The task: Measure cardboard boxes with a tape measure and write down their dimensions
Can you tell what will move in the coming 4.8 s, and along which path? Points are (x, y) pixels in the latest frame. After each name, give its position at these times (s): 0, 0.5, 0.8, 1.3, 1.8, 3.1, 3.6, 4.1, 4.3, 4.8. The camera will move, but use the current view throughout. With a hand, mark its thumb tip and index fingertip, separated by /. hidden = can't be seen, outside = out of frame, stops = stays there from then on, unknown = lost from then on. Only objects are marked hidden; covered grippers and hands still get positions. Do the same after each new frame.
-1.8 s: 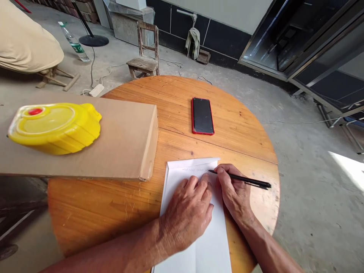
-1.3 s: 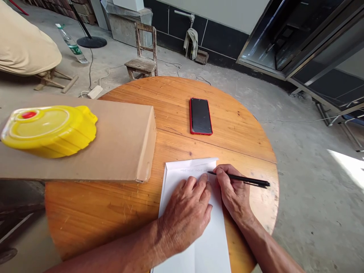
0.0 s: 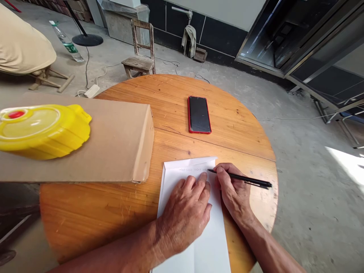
black pen: (240, 177) (239, 178) (239, 177) (247, 176) (245, 177) (241, 178) (241, 178) (244, 178) (251, 177) (244, 178)
right hand: (220, 168)/(216, 173) (219, 168)/(215, 174) (219, 168)/(215, 174) (225, 167)/(221, 173) (223, 167)/(219, 174) (221, 167)/(216, 173) (221, 168)/(216, 173) (222, 168)/(218, 175) (228, 165)/(223, 172) (225, 163)/(220, 162)

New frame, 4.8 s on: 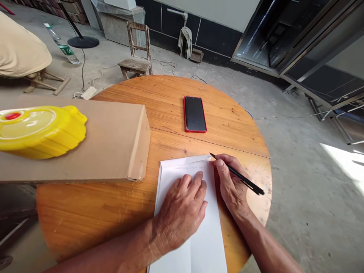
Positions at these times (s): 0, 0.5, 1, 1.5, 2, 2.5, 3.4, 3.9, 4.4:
black pen: (237, 174) (237, 168) (231, 163) (223, 173) stops
yellow tape measure: (39, 131) (39, 131) (39, 131) (39, 131) (39, 131) (39, 131) (39, 131) (39, 131) (34, 110)
brown cardboard box: (71, 140) (71, 140) (71, 140) (71, 140) (71, 140) (71, 140) (71, 140) (71, 140) (77, 153)
left hand: (204, 200)/(206, 184) (203, 200)/(205, 185) (203, 214)/(205, 193) (203, 233)/(204, 201) (204, 235)/(204, 203) (204, 236)/(204, 203) outside unknown
right hand: (219, 160)/(215, 160) (224, 158)/(218, 156) (230, 163)/(222, 151) (240, 210)/(230, 192) (239, 249)/(233, 229) (239, 248)/(234, 231) outside/(268, 268) unknown

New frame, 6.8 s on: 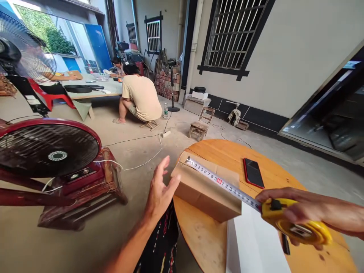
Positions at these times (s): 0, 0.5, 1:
yellow tape measure: (296, 222) (280, 208) (267, 197)
left hand: (176, 175)/(168, 158) (180, 173)/(181, 162) (184, 172)/(183, 161)

